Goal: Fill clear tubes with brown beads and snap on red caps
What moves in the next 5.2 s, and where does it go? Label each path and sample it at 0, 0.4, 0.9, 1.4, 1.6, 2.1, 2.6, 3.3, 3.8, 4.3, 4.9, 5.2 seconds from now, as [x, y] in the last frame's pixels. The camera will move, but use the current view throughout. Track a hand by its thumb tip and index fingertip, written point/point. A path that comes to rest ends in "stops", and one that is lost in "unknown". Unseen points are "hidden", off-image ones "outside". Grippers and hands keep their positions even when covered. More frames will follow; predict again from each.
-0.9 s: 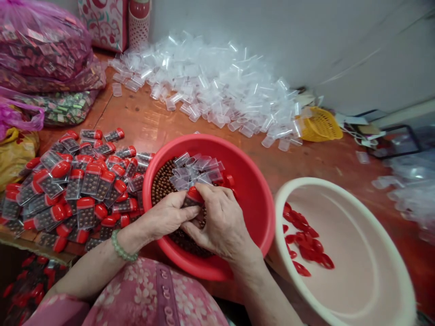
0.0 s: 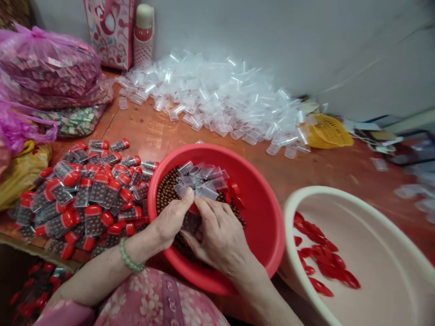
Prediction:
clear tube of brown beads: [192, 220] [178, 227] hidden hidden hidden hidden hidden hidden hidden hidden hidden hidden
clear tube of brown beads: hidden hidden hidden hidden [199, 199] [201, 233] [192, 226] [192, 214] [192, 198] [189, 195] stops
red cap: hidden hidden hidden hidden hidden hidden hidden hidden [228, 187] [207, 212] [205, 209] [203, 214]
left hand: [193, 189]/[213, 214] [177, 204]/[184, 219] [129, 166]/[118, 163] [179, 191]/[179, 185] [184, 196]/[185, 195] [179, 199]/[182, 200] [181, 201]/[184, 202] [197, 216]/[202, 212] [206, 211]/[203, 204] [203, 204]/[203, 196] [204, 211]/[196, 200] [205, 215]/[197, 200]
right hand: [185, 224]/[191, 196] [181, 231]/[172, 211] [214, 176]/[202, 170] [201, 180]/[198, 177] [202, 200]/[200, 194] [196, 228]/[197, 228] [188, 225]/[194, 225] [204, 223]/[202, 227] [239, 193]/[234, 192] [225, 209]/[222, 208] [225, 208]/[230, 206] [220, 222]/[221, 222]

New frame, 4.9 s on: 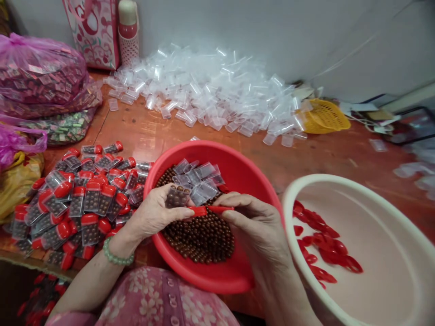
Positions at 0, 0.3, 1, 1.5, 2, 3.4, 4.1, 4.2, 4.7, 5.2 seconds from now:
red cap: [199, 211] [197, 217] [198, 209] [205, 183] [197, 180] [202, 186] [198, 184] [191, 182] [180, 181] [189, 182]
left hand: [197, 214]/[189, 202] [199, 217]/[190, 202] [198, 210]/[191, 202] [190, 213]/[197, 197] [179, 215]/[197, 199] [196, 208]/[200, 199] [171, 177]/[196, 197] [171, 175]/[196, 198] [177, 212]/[194, 200] [175, 207]/[194, 196]
right hand: [218, 209]/[224, 207] [213, 224]/[215, 223] [199, 214]/[195, 203] [205, 185]/[206, 174] [198, 183]/[197, 172] [204, 189]/[197, 183] [199, 187]/[195, 179] [194, 184]/[191, 176] [181, 182]/[182, 177] [191, 180]/[191, 176]

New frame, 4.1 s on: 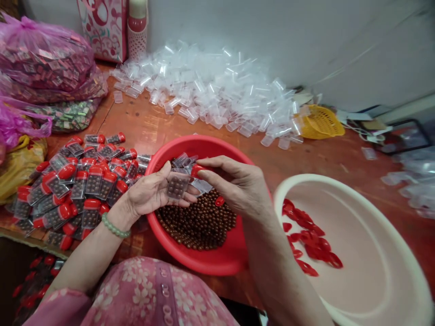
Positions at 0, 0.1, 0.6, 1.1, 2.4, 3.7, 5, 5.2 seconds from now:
clear tube of brown beads: [177, 185] [177, 186] [176, 186] [175, 185] [179, 187] [180, 199] hidden hidden
red cap: [197, 170] [191, 169] [180, 167] [188, 168] [181, 178] [178, 185] hidden hidden
left hand: [172, 164]/[194, 183] [172, 162]/[194, 184] [176, 195]/[192, 186] [174, 191]/[192, 182] [193, 192]/[190, 191] [174, 177]/[178, 186] [164, 171]/[171, 170] [164, 172]/[171, 171]
right hand: [198, 173]/[194, 166] [193, 170]/[190, 163] [181, 167]/[182, 164] [190, 167]/[191, 164] [185, 178]/[182, 179] [174, 197]/[170, 175] [174, 188]/[175, 183] [179, 193]/[172, 179]

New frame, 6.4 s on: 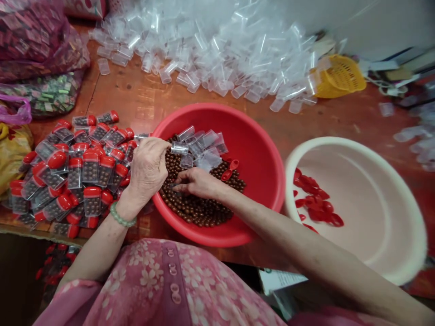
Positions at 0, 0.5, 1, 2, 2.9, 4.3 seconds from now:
clear tube of brown beads: [180, 187] [196, 200] [196, 189] [181, 167] [186, 164] [181, 165]
red cap: [234, 166] [234, 166] [234, 166] [234, 166] [226, 158] [198, 178]
left hand: [163, 149]/[171, 149] [192, 197]/[195, 188] [200, 192]/[208, 188] [190, 174]/[195, 165] [202, 175]/[198, 164] [202, 173]/[194, 163]
right hand: [174, 189]/[178, 190] [183, 199]/[186, 198] [186, 188]/[186, 191] [208, 180]/[202, 174] [228, 171]/[221, 174] [197, 186]/[195, 171]

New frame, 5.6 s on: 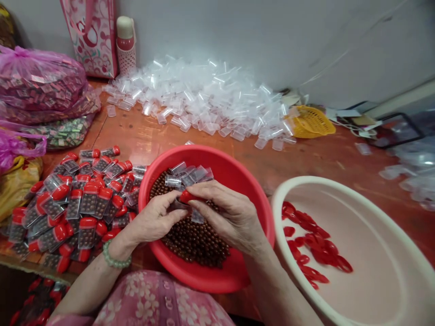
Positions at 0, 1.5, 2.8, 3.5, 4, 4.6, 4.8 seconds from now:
clear tube of brown beads: [179, 205] [182, 200] [178, 205] [182, 211] [202, 187] [175, 206] [180, 211]
red cap: [186, 196] [197, 190] [182, 192] [185, 197] [207, 174] [178, 191] [183, 196]
left hand: [192, 212]/[200, 204] [193, 210]/[201, 201] [188, 219]/[192, 209] [183, 190]/[196, 204] [168, 172]/[185, 185] [174, 175]/[195, 192] [178, 178]/[195, 197]
right hand: [192, 201]/[184, 196] [200, 197]/[201, 184] [180, 205]/[178, 182] [169, 217]/[175, 188] [177, 200]/[195, 170] [162, 214]/[172, 184] [165, 217]/[174, 189]

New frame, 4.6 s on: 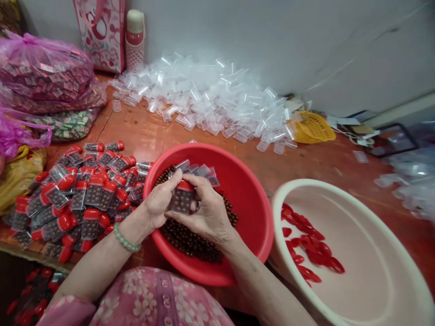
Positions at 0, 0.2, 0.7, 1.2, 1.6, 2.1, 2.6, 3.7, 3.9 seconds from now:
red cap: [184, 186] [189, 190] [133, 190] hidden hidden hidden hidden hidden hidden
clear tube of brown beads: hidden hidden hidden [185, 190] [184, 188] [181, 198] [178, 213] [183, 196] [185, 196]
left hand: [181, 169]/[200, 188] [185, 172]/[201, 192] [136, 188]/[139, 196] [145, 193]/[142, 178] [178, 209]/[182, 208] [178, 208]/[184, 207] [178, 222]/[188, 203] [186, 203]/[191, 196] [189, 202]/[194, 195]
right hand: [168, 208]/[179, 178] [171, 210]/[182, 182] [177, 213]/[176, 181] [194, 196]/[193, 193] [183, 196]/[184, 183] [172, 216]/[168, 208] [180, 228]/[170, 218] [220, 188]/[215, 182] [221, 189]/[218, 187]

